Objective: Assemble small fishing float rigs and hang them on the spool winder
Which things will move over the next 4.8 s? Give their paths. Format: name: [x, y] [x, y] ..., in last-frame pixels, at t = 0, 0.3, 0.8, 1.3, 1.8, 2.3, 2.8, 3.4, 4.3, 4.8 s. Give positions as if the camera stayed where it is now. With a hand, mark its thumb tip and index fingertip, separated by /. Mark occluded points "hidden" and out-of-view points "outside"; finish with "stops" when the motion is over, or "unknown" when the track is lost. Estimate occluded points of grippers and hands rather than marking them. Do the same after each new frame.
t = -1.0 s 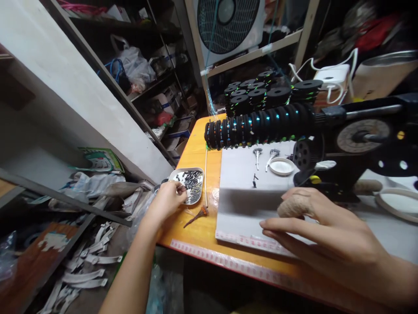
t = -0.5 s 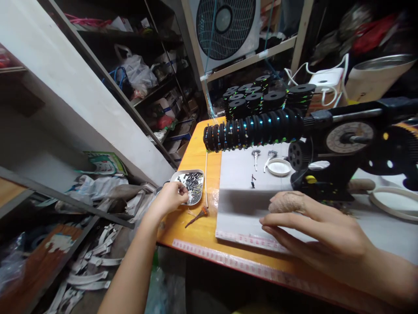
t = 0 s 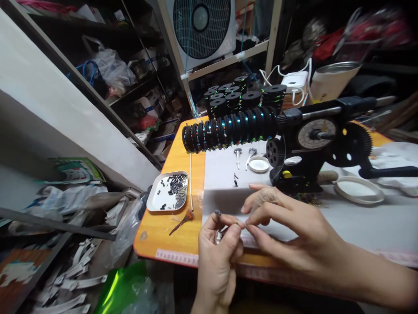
bunch of dark grey float stoppers with white stem: [218, 217] [220, 220] [221, 221] [220, 225] [214, 228] [227, 230] [182, 238] [227, 220] [206, 240] [206, 239]
left hand: [240, 222]/[231, 227] [243, 225]/[233, 230] [244, 226]/[233, 231] [247, 228]/[232, 228] [233, 237]/[229, 248] [250, 242]/[244, 241] [203, 240]/[208, 237] [235, 221]/[239, 219] [221, 240]/[226, 247] [220, 242]/[227, 248]
right hand: [253, 228]/[254, 232] [253, 232]/[252, 237] [254, 232]/[254, 237] [255, 226]/[247, 230] [259, 247]/[249, 246] [256, 132]/[241, 134] [251, 239]/[237, 244] [237, 217]/[234, 225] stops

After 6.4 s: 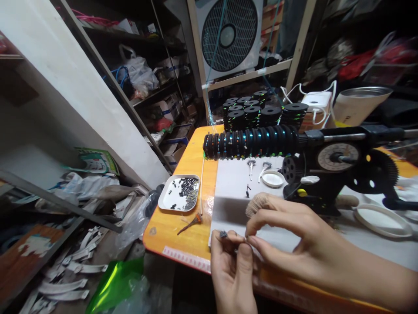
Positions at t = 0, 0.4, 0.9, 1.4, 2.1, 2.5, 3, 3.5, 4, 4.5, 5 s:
bunch of orange float stoppers on wire loops: [195, 220] [195, 220] [195, 220] [195, 220] [233, 234] [227, 241] [215, 243] [216, 242] [219, 239] [211, 246] [190, 229]
bunch of dark grey float stoppers with white stem: [223, 235] [215, 237] [196, 274] [173, 217] [219, 236] [216, 241] [207, 243] [209, 240] [212, 237] [204, 244] hidden
left hand: [243, 241]/[233, 241] [233, 238]/[233, 250] [209, 255]/[213, 260] [187, 221]/[183, 215] [240, 234]/[238, 242] [238, 240]/[237, 245] [230, 243]/[230, 249] [230, 242]/[231, 251] [232, 241]/[234, 252] [220, 243]/[229, 245] [191, 229]/[191, 229]
right hand: [255, 234]/[254, 244] [253, 237]/[247, 243] [254, 242]/[249, 252] [259, 234]/[256, 242] [254, 235]/[246, 238] [256, 238]/[248, 243] [255, 235]/[245, 240] [256, 241]/[244, 243] [254, 247]/[243, 246] [252, 246]/[249, 255] [266, 222]/[262, 228]

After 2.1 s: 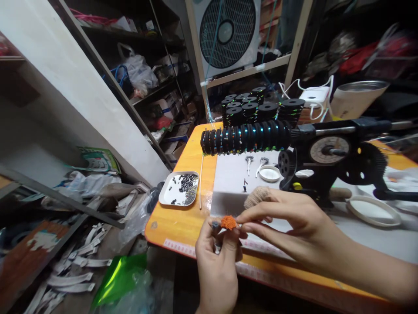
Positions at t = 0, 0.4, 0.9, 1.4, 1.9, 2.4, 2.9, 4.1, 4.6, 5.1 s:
bunch of orange float stoppers on wire loops: [228, 224] [223, 230] [210, 232] [211, 231] [214, 229] [207, 234] [188, 221] [191, 218] stops
bunch of dark grey float stoppers with white stem: [216, 226] [213, 230] [204, 232] [205, 229] [209, 227] [201, 233] hidden [220, 226] [218, 241] [209, 239]
left hand: [234, 223]/[233, 232] [232, 228]/[233, 234] [224, 231]/[226, 238] [225, 231]/[227, 239] [227, 230]/[229, 240] [216, 231]/[224, 233] [190, 221]/[190, 221] [238, 228]/[242, 236] [228, 236]/[232, 243] [222, 232]/[224, 236]
right hand: [247, 223]/[239, 226] [248, 226]/[241, 230] [248, 224]/[239, 228] [248, 229]/[238, 232] [246, 234]/[237, 234] [245, 234]/[242, 242] [258, 211]/[254, 217] [260, 226]/[254, 230] [259, 231]/[250, 234] [260, 233]/[254, 238]

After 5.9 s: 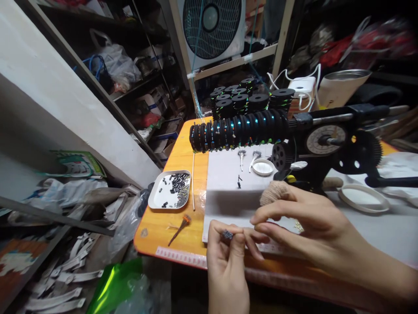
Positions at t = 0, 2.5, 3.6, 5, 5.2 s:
bunch of dark grey float stoppers with white stem: [227, 235] hidden [220, 220] [219, 227] [219, 227]
left hand: [236, 232]/[241, 241] [163, 187]/[160, 190] [241, 235]/[239, 236] [254, 241]/[244, 239] [256, 242]/[245, 240]
right hand: [265, 222]/[261, 229] [258, 230]/[249, 228] [262, 236]/[256, 233] [267, 238]/[262, 237] [265, 237]/[260, 236]

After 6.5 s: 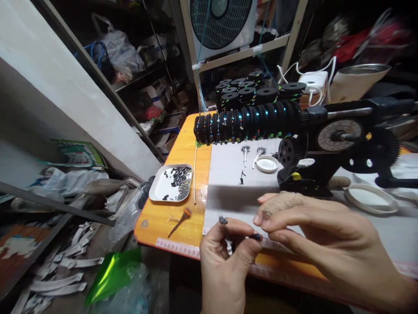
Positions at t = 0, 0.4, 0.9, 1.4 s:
bunch of dark grey float stoppers with white stem: [223, 222] [220, 221] [216, 222] [222, 237]
right hand: [269, 234]/[267, 235] [265, 245]/[255, 235] [262, 238]/[260, 228] [268, 241]/[257, 233]

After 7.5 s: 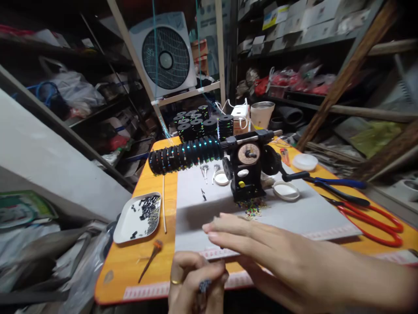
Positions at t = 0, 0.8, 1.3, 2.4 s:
bunch of dark grey float stoppers with white stem: [204, 286] [203, 231] [183, 243] [186, 257]
left hand: [216, 264]/[220, 270] [204, 234]/[211, 238] [195, 240]/[201, 249] [192, 249]/[199, 263]
right hand: [254, 262]/[219, 249] [211, 226]/[203, 229] [215, 226]/[206, 231] [218, 239]/[211, 247]

